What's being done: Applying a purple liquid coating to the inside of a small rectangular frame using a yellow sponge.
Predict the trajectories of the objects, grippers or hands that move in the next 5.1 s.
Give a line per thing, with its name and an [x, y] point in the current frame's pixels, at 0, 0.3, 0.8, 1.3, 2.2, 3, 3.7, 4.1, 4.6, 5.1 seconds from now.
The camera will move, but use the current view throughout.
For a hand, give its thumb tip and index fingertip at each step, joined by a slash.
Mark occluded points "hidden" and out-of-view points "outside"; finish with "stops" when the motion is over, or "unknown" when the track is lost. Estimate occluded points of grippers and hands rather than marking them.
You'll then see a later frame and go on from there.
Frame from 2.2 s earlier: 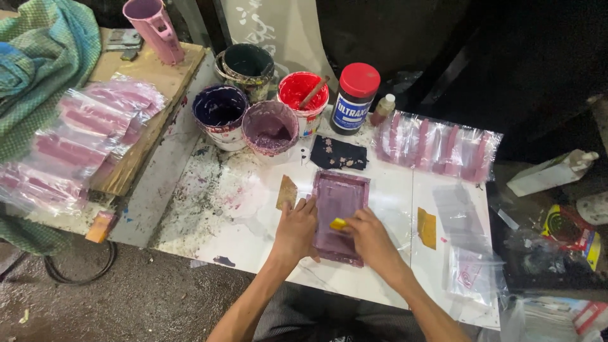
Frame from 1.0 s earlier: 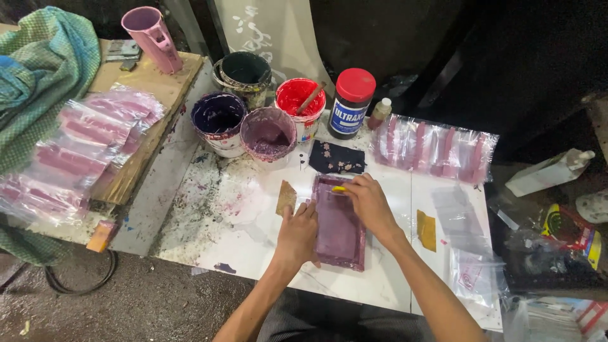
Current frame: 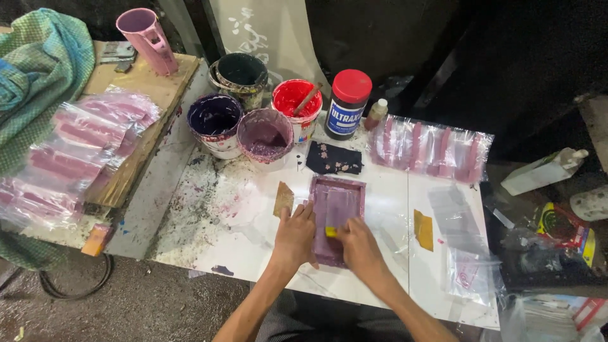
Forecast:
small yellow sponge squeegee: [332, 232] [335, 236] [334, 192] [327, 252] [338, 184] [343, 183] stops
left hand: [316, 268]/[314, 217] [316, 268]/[310, 216] [316, 268]/[314, 219] [316, 268]/[313, 219] [317, 267]/[314, 217] [275, 225]/[295, 214] [278, 226]/[294, 219] [279, 225]/[294, 219] [279, 226]/[290, 230] [280, 227]/[292, 228]
right hand: [341, 238]/[337, 240] [348, 245]/[336, 235] [339, 195]/[337, 195] [340, 257]/[332, 256] [343, 185]/[341, 180] [365, 242]/[367, 223] [355, 247]/[366, 223] stops

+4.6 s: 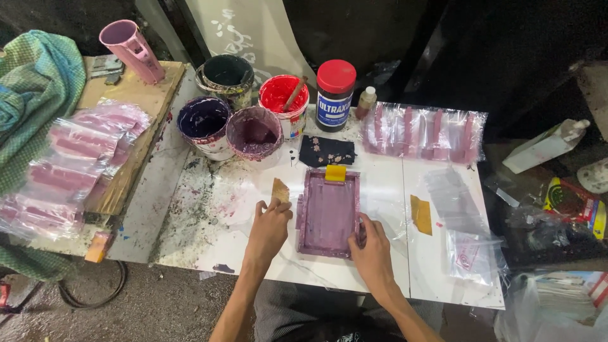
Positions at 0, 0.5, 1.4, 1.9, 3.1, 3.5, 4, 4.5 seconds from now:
purple-coated rectangular frame: [330, 213] [329, 213] [329, 213] [329, 214] [363, 216] stops
right hand: [352, 235]/[358, 213] [353, 235]/[359, 212] [352, 235]/[359, 212] [352, 235]/[359, 212] [389, 239]/[394, 216] stops

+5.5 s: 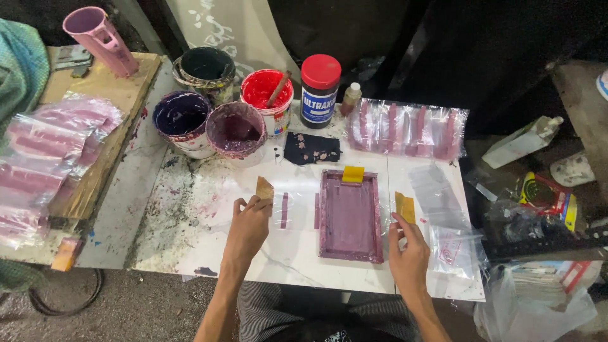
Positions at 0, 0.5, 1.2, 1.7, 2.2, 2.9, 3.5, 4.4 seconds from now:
left hand: [257, 216]/[269, 216] [334, 237]/[329, 209] [335, 259]/[324, 208] [335, 258]/[324, 216] [335, 257]/[327, 215] [335, 261]/[322, 220] stops
right hand: [393, 228]/[392, 215] [380, 231]/[382, 216] [378, 233]/[381, 217] [381, 206]/[384, 192] [359, 175]/[352, 166] [361, 189]/[348, 183] stops

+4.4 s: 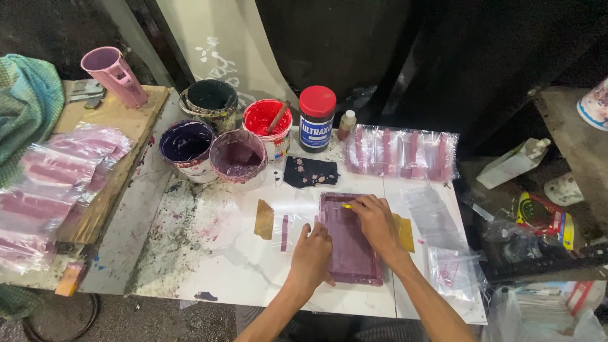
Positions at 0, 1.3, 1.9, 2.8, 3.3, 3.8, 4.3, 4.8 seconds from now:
small yellow sponge squeegee: [347, 205] [344, 243] [344, 205] [353, 229] [355, 227] [356, 240] [344, 228] [345, 213]
right hand: [360, 211]/[349, 205] [353, 250]/[343, 240] [355, 210]/[345, 205] [362, 233]/[355, 235] [364, 232]/[357, 230] [369, 251]/[357, 240] [351, 233]/[347, 236] [353, 215]/[348, 217]

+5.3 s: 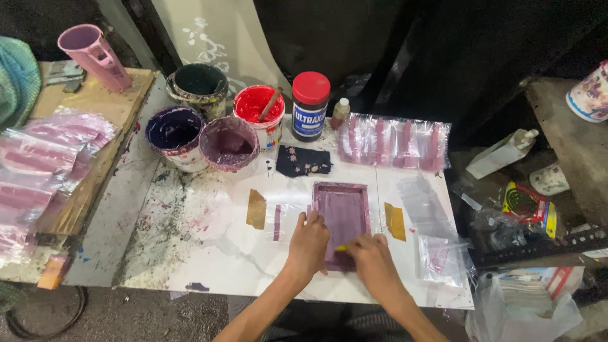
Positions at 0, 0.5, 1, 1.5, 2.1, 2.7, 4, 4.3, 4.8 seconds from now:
small yellow sponge squeegee: [341, 248] [335, 197] [340, 257] [339, 197] [346, 244] [332, 215] [339, 194] [338, 219] [344, 232]
right hand: [360, 255]/[340, 249] [342, 197]/[337, 200] [351, 258]/[345, 263] [349, 203]/[340, 199] [370, 252]/[348, 247] [341, 216]/[336, 218] [350, 196]/[342, 197] [349, 223]/[342, 225] [353, 236]/[347, 235]

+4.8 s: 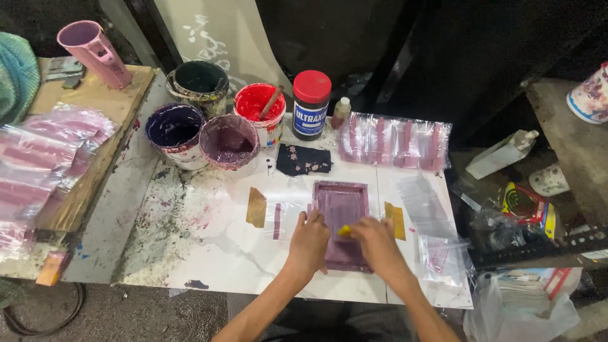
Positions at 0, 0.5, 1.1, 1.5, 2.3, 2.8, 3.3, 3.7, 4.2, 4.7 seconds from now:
small yellow sponge squeegee: [344, 231] [340, 192] [343, 186] stops
purple-coated rectangular frame: [342, 225] [342, 225] [342, 225] [342, 225] [341, 225] [341, 225] [341, 225] [341, 225] [343, 224] [372, 223]
left hand: [327, 272]/[319, 235] [324, 274]/[321, 235] [323, 272]/[319, 234] [289, 237]/[294, 229] [287, 234]/[292, 238] stops
right hand: [353, 235]/[347, 234] [346, 192]/[338, 191] [363, 190]/[352, 183] [373, 238]/[373, 221] [367, 250]/[371, 229] [366, 250]/[371, 228] [366, 250]/[372, 228] [368, 249]/[371, 227] [371, 248]/[374, 226] [399, 247]/[401, 225]

